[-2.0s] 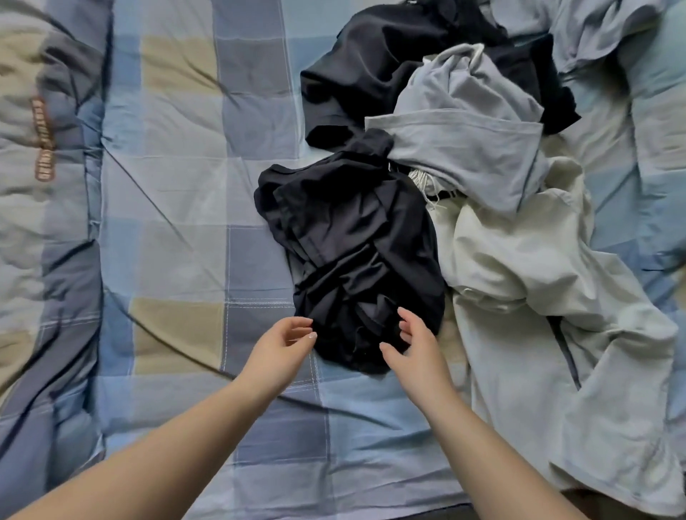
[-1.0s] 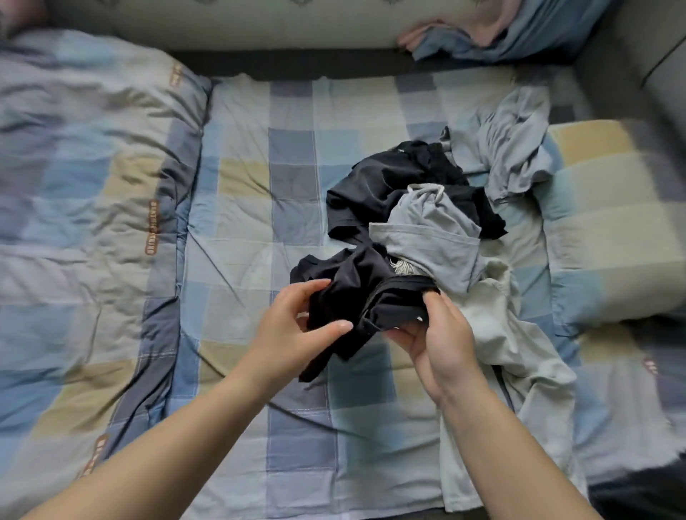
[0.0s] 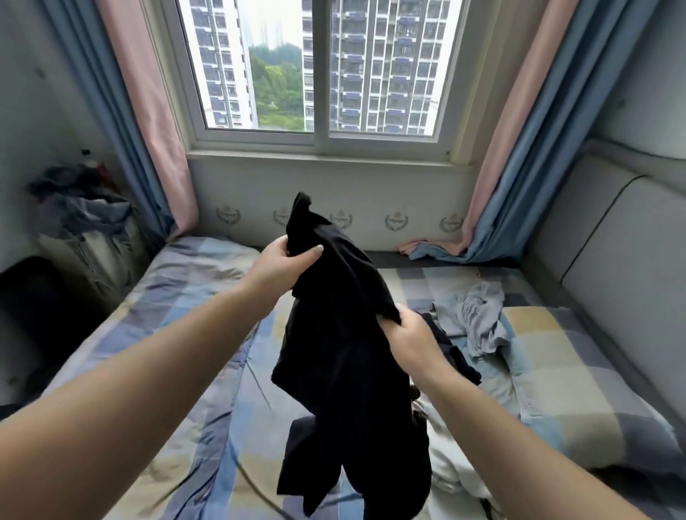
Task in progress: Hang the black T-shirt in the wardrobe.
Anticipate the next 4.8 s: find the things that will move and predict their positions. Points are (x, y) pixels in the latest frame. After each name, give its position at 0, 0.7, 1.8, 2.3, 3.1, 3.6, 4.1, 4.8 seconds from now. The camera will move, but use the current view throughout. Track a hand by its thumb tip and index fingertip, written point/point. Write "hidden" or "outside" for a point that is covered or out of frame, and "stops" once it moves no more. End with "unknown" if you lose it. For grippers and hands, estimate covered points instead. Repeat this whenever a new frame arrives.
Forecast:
black T-shirt: (352, 370) (338, 321) (479, 473) hidden hidden hidden hidden hidden
left hand: (322, 246)/(322, 247) (317, 298)/(327, 290) (652, 361)/(664, 395) unknown
right hand: (374, 309)/(370, 324) (371, 204)/(370, 201) (573, 472)/(641, 364) unknown

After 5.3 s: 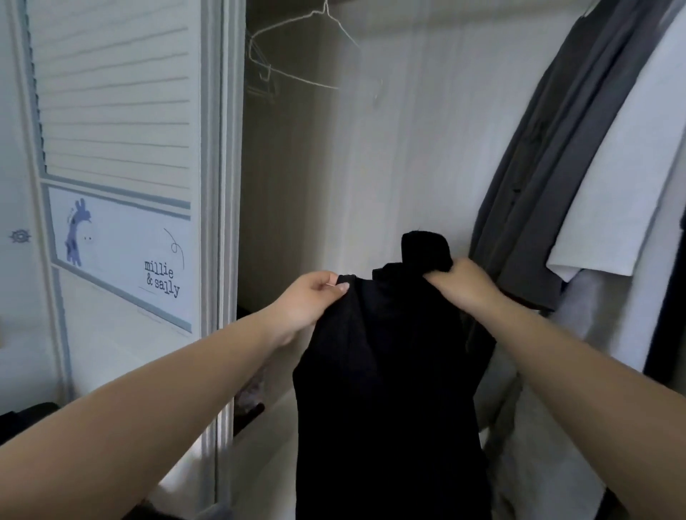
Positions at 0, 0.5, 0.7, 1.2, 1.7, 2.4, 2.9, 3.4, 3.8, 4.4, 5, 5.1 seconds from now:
black T-shirt: (386, 391) (355, 312) (360, 288) (389, 238) (394, 205) (390, 211) (361, 191) (309, 156) (313, 153) (320, 217) (288, 264) (285, 272)
white wire hanger: (313, 51) (313, 51) (313, 51) (313, 51) (313, 51) (313, 51) (313, 51) (313, 51) (329, 38) (350, 102) (384, 174) (375, 180)
left hand: (348, 284)/(341, 295) (373, 200)/(373, 204) (367, 203)/(353, 195) (377, 204)/(358, 171) (351, 195)/(352, 159) (320, 150)/(334, 150) (293, 119)/(304, 120) (301, 130)/(310, 135) (301, 128)/(311, 130) (339, 168)/(344, 168) (296, 181)/(298, 184) (296, 183)/(293, 184)
right hand: (420, 276)/(425, 286) (355, 233)/(356, 201) (376, 177)/(376, 181) (391, 111)/(396, 117) (430, 74)/(436, 80) (447, 118)/(453, 127) (391, 127)/(397, 131) (261, 28)/(281, 4) (262, 24)/(273, 26) (387, 94)/(371, 71) (446, 161)/(437, 150) (449, 167)/(438, 155)

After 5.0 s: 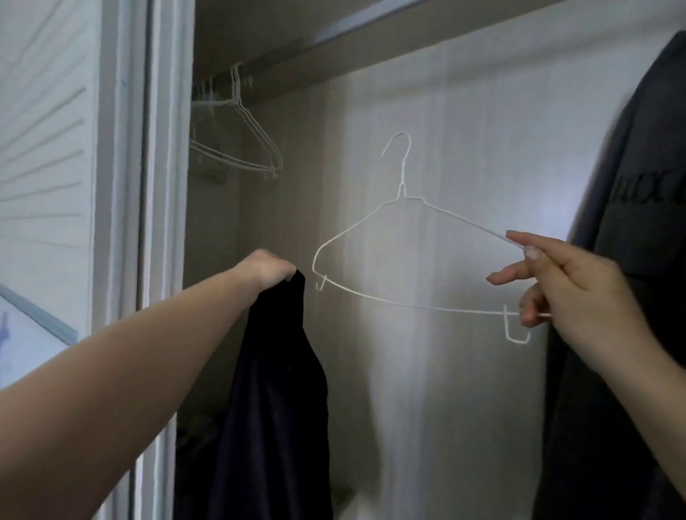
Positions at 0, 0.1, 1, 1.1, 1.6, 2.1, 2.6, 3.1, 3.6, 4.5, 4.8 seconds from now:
black T-shirt: (273, 407) (268, 422) (291, 457) (312, 457) (339, 470) (322, 491) (386, 519) (451, 466) (473, 427) outside outside
white wire hanger: (413, 257) (404, 270) (359, 335) (360, 336) (355, 320) (331, 319) (343, 335) (413, 302) (447, 285) outside outside
left hand: (288, 276)/(291, 280) (287, 279)/(285, 279) (299, 283)/(314, 290) (322, 273)/(337, 277) (364, 243)/(363, 259) (320, 235)/(323, 246) (350, 286)/(352, 290) (402, 273)/(389, 280) (413, 268)/(402, 286) (676, 35)/(630, 27) outside
right hand: (527, 246)/(507, 227) (540, 256)/(516, 237) (519, 308)/(496, 294) (516, 320)/(490, 305) (468, 369)/(459, 320) (383, 485)/(433, 487) (464, 370)/(463, 356) (479, 333)/(508, 356) (550, 356)/(533, 328) outside outside

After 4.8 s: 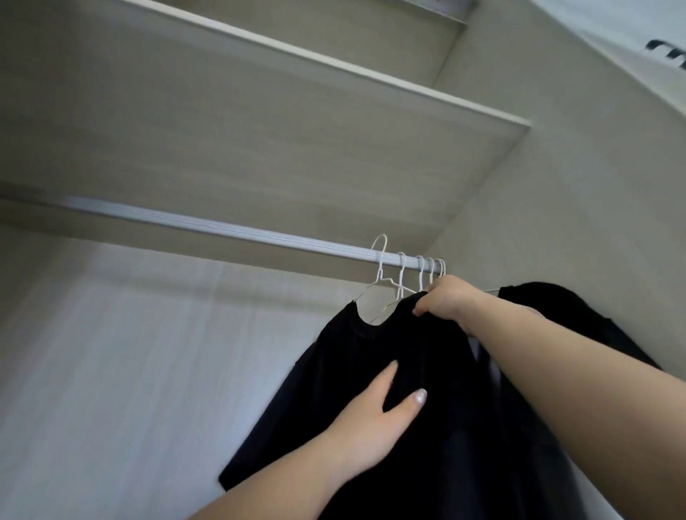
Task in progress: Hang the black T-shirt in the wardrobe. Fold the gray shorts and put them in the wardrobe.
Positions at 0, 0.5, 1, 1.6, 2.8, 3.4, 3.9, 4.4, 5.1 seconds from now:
black T-shirt: (402, 402) (427, 435) outside outside hidden hidden hidden hidden hidden
white wire hanger: (378, 298) (379, 312) (380, 326) hidden hidden hidden hidden hidden hidden
left hand: (425, 390)/(401, 351) (419, 417)/(421, 420) outside unknown
right hand: (412, 314)/(422, 308) (403, 306)/(383, 292) (283, 445)/(265, 413) unknown

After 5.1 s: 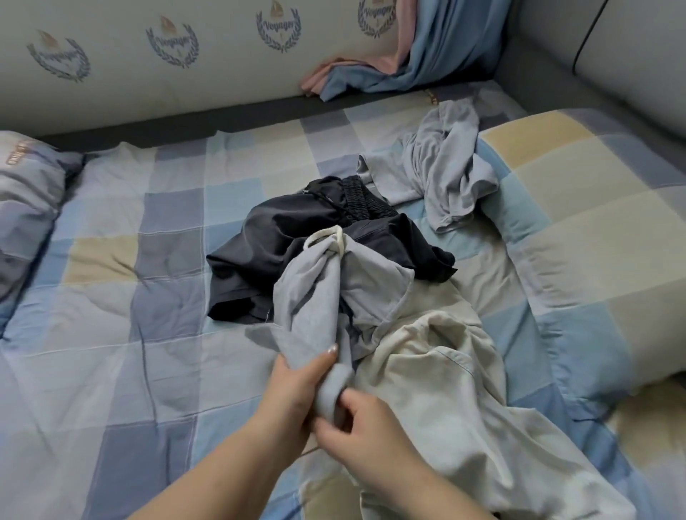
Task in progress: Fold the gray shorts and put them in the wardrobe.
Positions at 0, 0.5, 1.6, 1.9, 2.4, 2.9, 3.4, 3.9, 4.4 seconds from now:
light gray shorts: (327, 311) (215, 452) hidden hidden hidden hidden hidden hidden hidden
left hand: (337, 350)/(329, 343) outside unknown
right hand: (310, 427)/(320, 433) (275, 374)/(285, 362) unknown

